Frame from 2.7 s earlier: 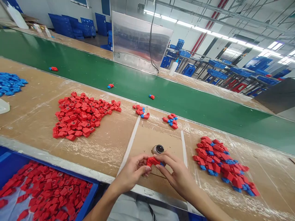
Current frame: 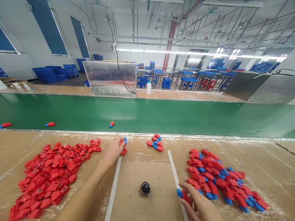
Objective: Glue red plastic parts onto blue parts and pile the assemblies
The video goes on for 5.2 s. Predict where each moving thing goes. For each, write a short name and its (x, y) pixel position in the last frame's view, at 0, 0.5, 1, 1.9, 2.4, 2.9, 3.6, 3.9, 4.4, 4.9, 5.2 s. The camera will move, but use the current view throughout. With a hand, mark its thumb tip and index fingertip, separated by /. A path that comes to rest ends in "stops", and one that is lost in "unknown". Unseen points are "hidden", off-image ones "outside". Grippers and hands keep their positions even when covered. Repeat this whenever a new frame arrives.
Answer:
red and blue plastic part: (184, 196) (177, 193) (171, 191) (147, 206) (138, 211) outside outside outside (191, 166) hidden hidden
red plastic cap: hidden hidden hidden (139, 213) (142, 215) outside outside outside hidden hidden hidden
red and blue plastic part: (112, 125) (115, 124) (147, 126) (147, 126) (147, 126) (147, 126) (147, 126) (147, 126) (147, 126) (152, 128) (158, 128)
red plastic cap: hidden hidden hidden (96, 160) (96, 160) (96, 160) (96, 160) (96, 160) (96, 160) (98, 162) (99, 172)
left hand: (122, 142)/(122, 141) (115, 126)/(112, 124) (101, 155)/(102, 154) (141, 213)/(142, 212) outside/(146, 208) outside/(148, 218) outside outside (99, 164)/(97, 157) (97, 163)/(96, 164) (101, 172)/(101, 172)

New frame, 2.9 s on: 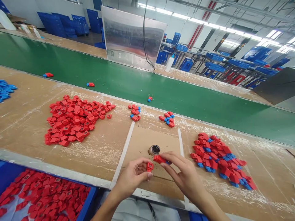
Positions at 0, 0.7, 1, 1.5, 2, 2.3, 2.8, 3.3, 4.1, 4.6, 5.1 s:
red and blue plastic part: (161, 160) (155, 167) (153, 170) (214, 138) hidden hidden hidden hidden hidden hidden hidden
red and blue plastic part: (150, 99) (150, 99) (150, 99) (150, 99) (165, 100) (170, 101) (181, 144) (165, 152) (160, 155) (152, 166) (149, 169)
red plastic cap: (109, 116) (109, 116) (109, 116) (109, 116) (110, 119) (112, 126) (130, 146) (142, 158) (147, 163) (147, 166) (145, 169)
left hand: (153, 174)/(153, 165) (152, 175)/(155, 170) (150, 176)/(154, 174) (113, 119)/(110, 114) (109, 119)/(108, 120) (115, 126)/(114, 126) (135, 148)/(138, 143) (146, 161)/(148, 154) (151, 170)/(153, 162) (151, 172)/(155, 170) (149, 177)/(152, 177)
right hand: (163, 162)/(158, 157) (158, 171)/(152, 169) (156, 171)/(151, 173) (212, 135)/(208, 133) (165, 103)/(165, 101) (168, 106)/(168, 104) (177, 147)/(173, 143) (164, 152)/(162, 149) (160, 159)/(159, 154) (155, 169)/(152, 166) (152, 173)/(147, 174)

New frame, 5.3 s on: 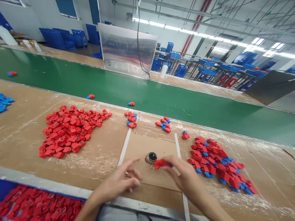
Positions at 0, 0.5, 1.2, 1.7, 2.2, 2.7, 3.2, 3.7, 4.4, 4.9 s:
red and blue plastic part: (185, 135) (185, 135) (168, 137) (164, 133) (172, 148) (162, 156) (160, 156) (155, 172) (149, 178) (207, 145)
red plastic cap: hidden hidden (86, 148) (114, 160) (129, 156) (141, 169) (143, 172) (147, 175) (145, 178) hidden
left hand: (138, 179)/(141, 164) (90, 145)/(84, 145) (91, 145)/(86, 146) (115, 154)/(112, 160) (132, 159)/(132, 153) (146, 175)/(143, 170) (147, 178)/(144, 173) (150, 183)/(149, 176) (147, 185)/(150, 184) unknown
right hand: (167, 164)/(162, 161) (187, 131)/(186, 131) (175, 134)/(170, 136) (164, 134)/(162, 132) (173, 150)/(169, 145) (162, 159)/(159, 154) (161, 159)/(156, 157) (157, 176)/(151, 169) (153, 181)/(149, 184) (205, 142)/(201, 138)

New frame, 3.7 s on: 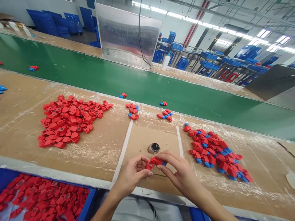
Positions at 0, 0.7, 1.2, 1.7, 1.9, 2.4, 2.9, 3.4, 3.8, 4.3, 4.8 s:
red and blue plastic part: (158, 161) (151, 168) (210, 136) hidden hidden hidden hidden hidden hidden hidden hidden
red and blue plastic part: (164, 104) (164, 104) (164, 104) (174, 106) (177, 108) (178, 132) (164, 147) (164, 146) (162, 147) (161, 159) (155, 165)
red plastic cap: hidden hidden hidden hidden (84, 135) (111, 144) (141, 156) (149, 161) (149, 163) (149, 165) (148, 166)
left hand: (152, 172)/(151, 166) (149, 174)/(152, 173) unknown
right hand: (160, 165)/(154, 159) (156, 170)/(151, 173) (207, 133)/(202, 130) (175, 104)/(176, 103) (173, 106)/(176, 108) (177, 134)/(174, 129) (165, 150)/(161, 145) (164, 149)/(160, 146) (163, 150)/(159, 149) (161, 162)/(157, 157) (157, 169)/(153, 167)

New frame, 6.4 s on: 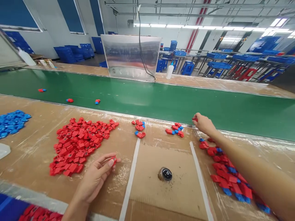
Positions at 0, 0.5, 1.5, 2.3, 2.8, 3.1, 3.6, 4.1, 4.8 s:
red and blue plastic part: (195, 119) (202, 196) (181, 179) (180, 179) (170, 196) (167, 202) (165, 201) (168, 202) (164, 204)
red plastic cap: (113, 161) (127, 169) (158, 187) (160, 193) (160, 197) (160, 200) (159, 201) (162, 203) (161, 202)
left hand: (115, 161)/(115, 154) (141, 172)/(142, 179) (163, 195)/(161, 183) (165, 200)/(165, 194) (165, 206)/(167, 192) (165, 210)/(169, 200) (163, 209)/(168, 203) (164, 210)/(168, 205) (162, 208)/(164, 211)
right hand: (193, 121)/(192, 119) (191, 173)/(187, 167) (180, 179)/(174, 175) (180, 178)/(174, 174) (172, 201)/(165, 193) (171, 205)/(164, 202) (169, 204)/(162, 204) (172, 208)/(164, 204) (175, 216)/(162, 201)

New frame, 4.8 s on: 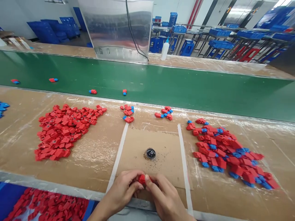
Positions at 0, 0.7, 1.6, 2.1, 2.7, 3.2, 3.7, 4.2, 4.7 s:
red and blue plastic part: (147, 180) (219, 130) hidden hidden hidden hidden hidden hidden hidden
red and blue plastic part: (124, 92) (124, 92) (132, 90) (145, 106) (147, 170) (141, 173) (145, 169) (139, 187) (140, 189)
red plastic cap: hidden hidden (100, 140) (125, 155) (137, 169) (138, 172) (144, 176) stops
left hand: (143, 184)/(145, 186) (93, 121)/(89, 125) (100, 137)/(103, 135) (128, 158)/(129, 152) (141, 176)/(139, 171) (143, 180)/(140, 176) (148, 184)/(145, 178) (147, 184)/(148, 176) (148, 186)/(149, 179)
right hand: (153, 189)/(141, 178) (217, 129)/(213, 125) (137, 95)/(136, 92) (153, 111)/(149, 109) (158, 161)/(155, 158) (156, 163)/(151, 162) (158, 158)/(158, 151) (154, 178)/(151, 169) (151, 183)/(147, 179)

